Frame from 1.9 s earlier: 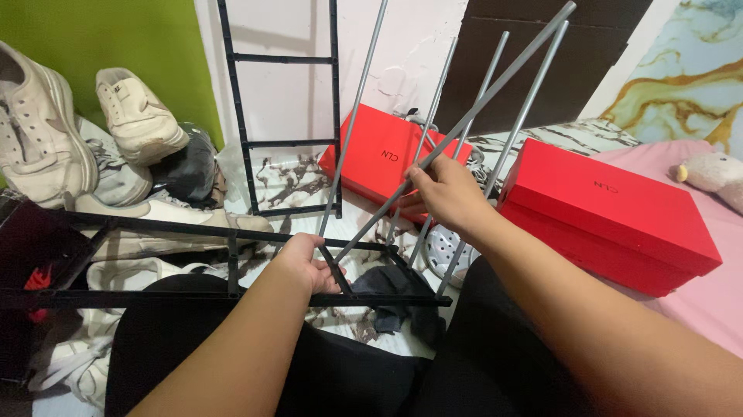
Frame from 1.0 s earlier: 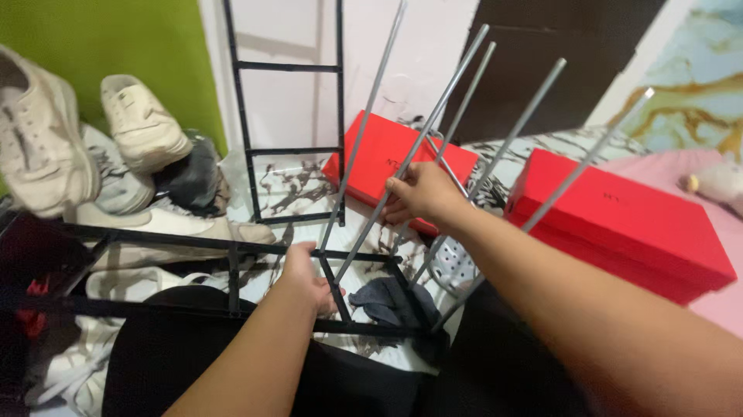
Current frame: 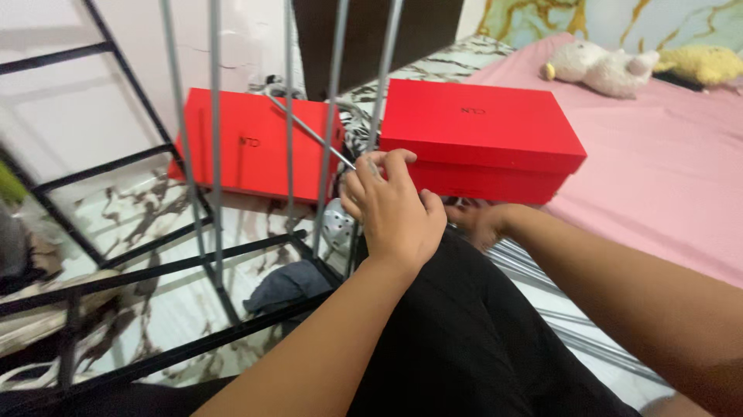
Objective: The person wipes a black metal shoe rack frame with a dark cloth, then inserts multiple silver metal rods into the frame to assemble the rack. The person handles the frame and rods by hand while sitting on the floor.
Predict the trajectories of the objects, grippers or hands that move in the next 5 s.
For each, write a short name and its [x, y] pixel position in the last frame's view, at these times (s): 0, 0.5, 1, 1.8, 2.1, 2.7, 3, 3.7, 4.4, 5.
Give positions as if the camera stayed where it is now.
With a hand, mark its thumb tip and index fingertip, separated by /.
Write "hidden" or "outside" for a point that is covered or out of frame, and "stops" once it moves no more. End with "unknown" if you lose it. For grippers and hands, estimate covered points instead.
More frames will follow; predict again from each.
black shoe rack side frame: [70, 330] [70, 330] [70, 330] [70, 330] [70, 330] [70, 330] [70, 330] [62, 329] [58, 329] [52, 329]
bundle of silver metal rods: [546, 290] [529, 292] [526, 190] [124, 213] hidden hidden outside outside outside outside
silver metal rod: hidden hidden hidden hidden hidden [28, 164] [142, 128] [51, 137] [49, 145] [38, 149]
left hand: [422, 196]/[408, 160] [431, 195]/[418, 164] [411, 181]/[410, 171] [179, 115]/[299, 145] [166, 157]/[198, 181] [139, 233]/[164, 241] [193, 268]/[198, 295] [191, 309]/[195, 335] [192, 318]/[196, 337] [197, 318]/[197, 342]
right hand: [461, 256]/[438, 208] [443, 251]/[447, 216] [492, 186]/[492, 188] outside/[146, 16] [77, 82]/[115, 113] [185, 44]/[170, 33] [260, 11]/outside [219, 36]/[213, 36] [222, 73]/[238, 79] [236, 125]/[236, 117]

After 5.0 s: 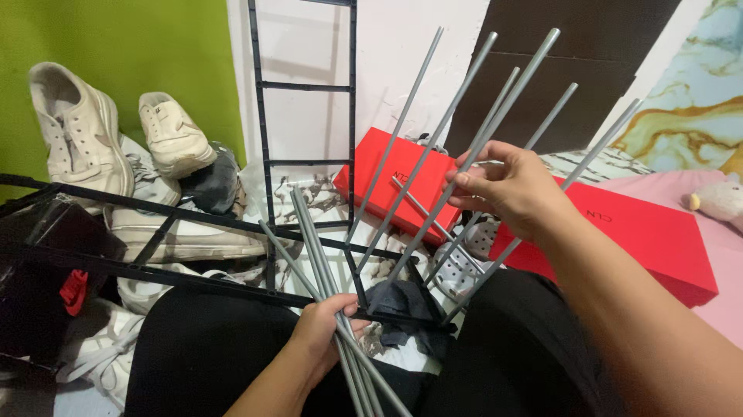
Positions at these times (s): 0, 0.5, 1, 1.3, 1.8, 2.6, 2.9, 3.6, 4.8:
black shoe rack side frame: [271, 261] [270, 264] [270, 264] [270, 264] [281, 268] [289, 283] [289, 284] [288, 289] [284, 285]
bundle of silver metal rods: [339, 319] [380, 318] [349, 266] [269, 251] [261, 232] [263, 253] [252, 248] [251, 253] [250, 254]
silver metal rod: [464, 168] [447, 156] stops
silver metal rod: hidden hidden hidden [354, 120] [374, 120] [366, 104] [375, 110] [382, 122] [317, 99]
left hand: [350, 296]/[347, 313] [374, 284]/[377, 300] [364, 241]/[383, 257] [287, 224]/[298, 227] [272, 223]/[274, 228] [267, 232]/[268, 238] [264, 237]/[263, 242] [263, 239]/[258, 248] [259, 241]/[252, 251]
right hand: [462, 172]/[459, 167] [465, 189]/[469, 196] [353, 220]/[348, 226] [352, 145]/[354, 144] [343, 157]/[348, 150] [335, 155]/[338, 145] [342, 156]/[344, 147] [347, 163]/[351, 157] [302, 148]/[299, 150]

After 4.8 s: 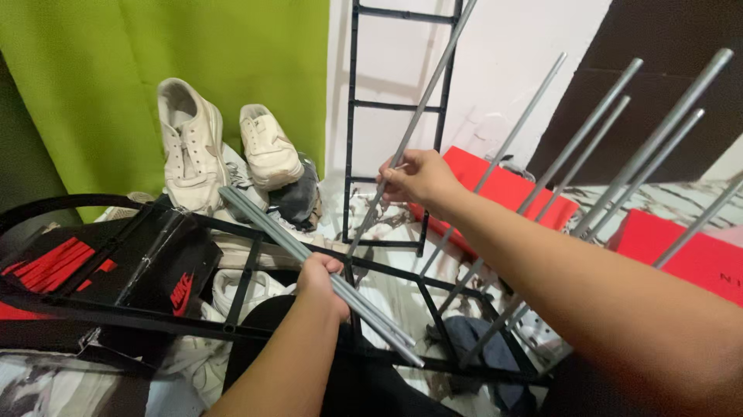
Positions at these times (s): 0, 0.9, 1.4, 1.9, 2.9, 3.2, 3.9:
bundle of silver metal rods: [322, 271] [346, 274] [321, 275] [324, 277] [325, 281] [322, 284] [352, 266]
silver metal rod: hidden hidden [514, 158] [514, 171] [462, 169] [412, 151] [410, 178]
left hand: [330, 258]/[324, 268] [349, 252]/[372, 252] [333, 263]/[352, 255] [333, 265]/[333, 260] [336, 268]/[339, 267] [330, 271]/[334, 271] [362, 239]/[362, 245]
right hand: [385, 171]/[382, 172] [371, 267]/[369, 272] [415, 218]/[415, 216] [414, 236]/[413, 232] [399, 232]/[392, 230] [376, 230]/[371, 228] [374, 298]/[370, 304]

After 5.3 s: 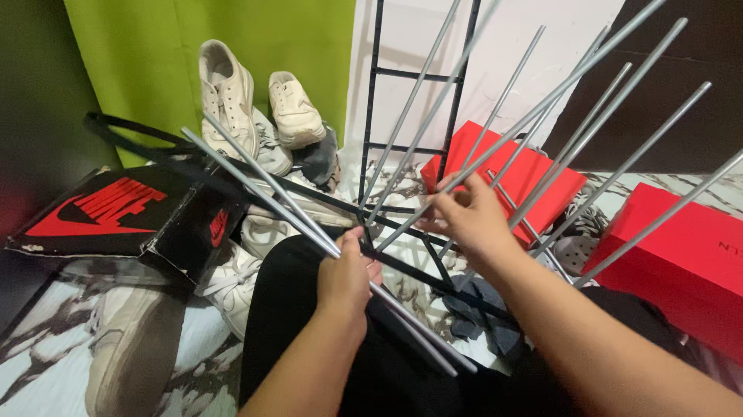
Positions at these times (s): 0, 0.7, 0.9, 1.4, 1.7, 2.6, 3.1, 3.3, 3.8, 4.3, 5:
black shoe rack side frame: [366, 232] [366, 235] [365, 234] [363, 237] [360, 239] [365, 232] [369, 239] [367, 223] [437, 173] [504, 203] [508, 209]
bundle of silver metal rods: [331, 246] [334, 245] [333, 248] [332, 257] [363, 264] hidden hidden hidden hidden hidden hidden
silver metal rod: [517, 125] [498, 126] [484, 129] [457, 126] [467, 103] [467, 103] [467, 103] [467, 103] [467, 103] [467, 103] hidden
silver metal rod: hidden hidden hidden hidden hidden [443, 142] [407, 205] [405, 194] [466, 126] [694, 139] [465, 98]
silver metal rod: hidden hidden hidden hidden hidden [306, 140] [305, 203] [293, 180] [336, 124] [410, 205] [397, 235]
left hand: [352, 235]/[365, 231] [349, 232]/[365, 235] [348, 234]/[365, 236] [351, 243]/[370, 242] [376, 239]/[385, 249] [328, 165]/[322, 179] [312, 197]/[306, 207] [299, 171]/[292, 177] [356, 143]/[358, 159] [421, 204]/[413, 205] [406, 221]/[408, 211]
right hand: [431, 197]/[439, 189] [425, 196]/[432, 189] [424, 198]/[426, 190] [410, 209]/[412, 200] [395, 230]/[397, 250] [441, 195]/[438, 208] [404, 261]/[406, 285] [403, 241]/[408, 267] [491, 183]/[491, 194] [571, 182]/[569, 219] [441, 132]/[444, 140]

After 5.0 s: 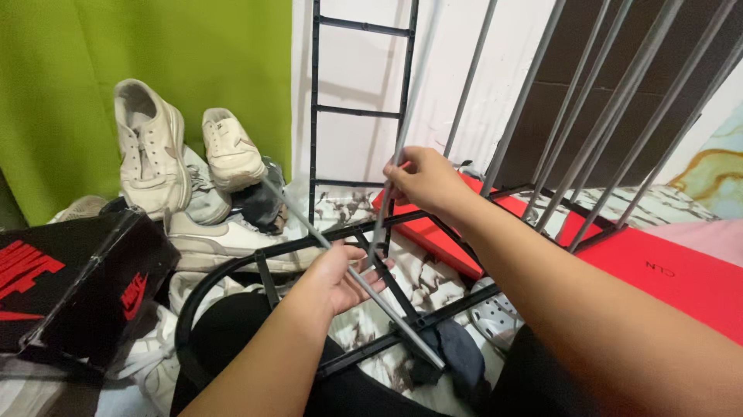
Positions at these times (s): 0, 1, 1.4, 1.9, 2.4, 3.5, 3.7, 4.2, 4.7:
black shoe rack side frame: [459, 237] [497, 213] [498, 210] [497, 214] [506, 218] [511, 215] [513, 207] [472, 228] [483, 223]
silver metal rod: [401, 139] [368, 109] [357, 110] [428, 161] stops
silver metal rod: [352, 272] [336, 278] [343, 273] [375, 229] [414, 127] [410, 126] [426, 128] [443, 168] [443, 168]
left hand: [360, 257]/[362, 246] [343, 256]/[352, 249] [346, 252]/[355, 246] [309, 204]/[366, 236] [368, 269]/[367, 256] [374, 261]/[387, 254] [374, 256]/[380, 251] [405, 261]/[397, 248] [419, 250]/[417, 241]
right hand: [385, 168]/[390, 175] [357, 175]/[362, 170] [348, 186]/[366, 192] [370, 240]/[383, 259] [410, 155]/[394, 177] [382, 214]/[389, 227] [393, 222]/[393, 226] [497, 257]/[494, 267] [577, 340]/[569, 345]

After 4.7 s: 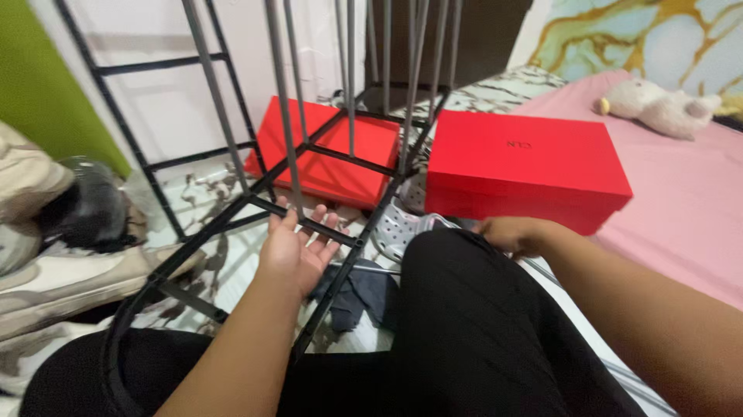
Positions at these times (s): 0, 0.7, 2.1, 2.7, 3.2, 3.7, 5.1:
black shoe rack side frame: [348, 159] [374, 157] [350, 171] [351, 171] [366, 173] [370, 161] [377, 164]
silver metal rod: hidden hidden [480, 128] [470, 122] [443, 104] [460, 90] [440, 123]
left hand: [289, 210]/[288, 200] [323, 202]/[356, 218] [369, 265]/[324, 230] [376, 258]/[376, 249] [410, 263]/[409, 240] [433, 234]/[434, 221] [446, 222]/[449, 226]
right hand: [467, 239]/[465, 245] [524, 321]/[512, 299] [550, 35]/[540, 20] [483, 103]/[492, 72] [447, 97]/[448, 67] [448, 199]/[438, 189] [550, 304]/[537, 291]

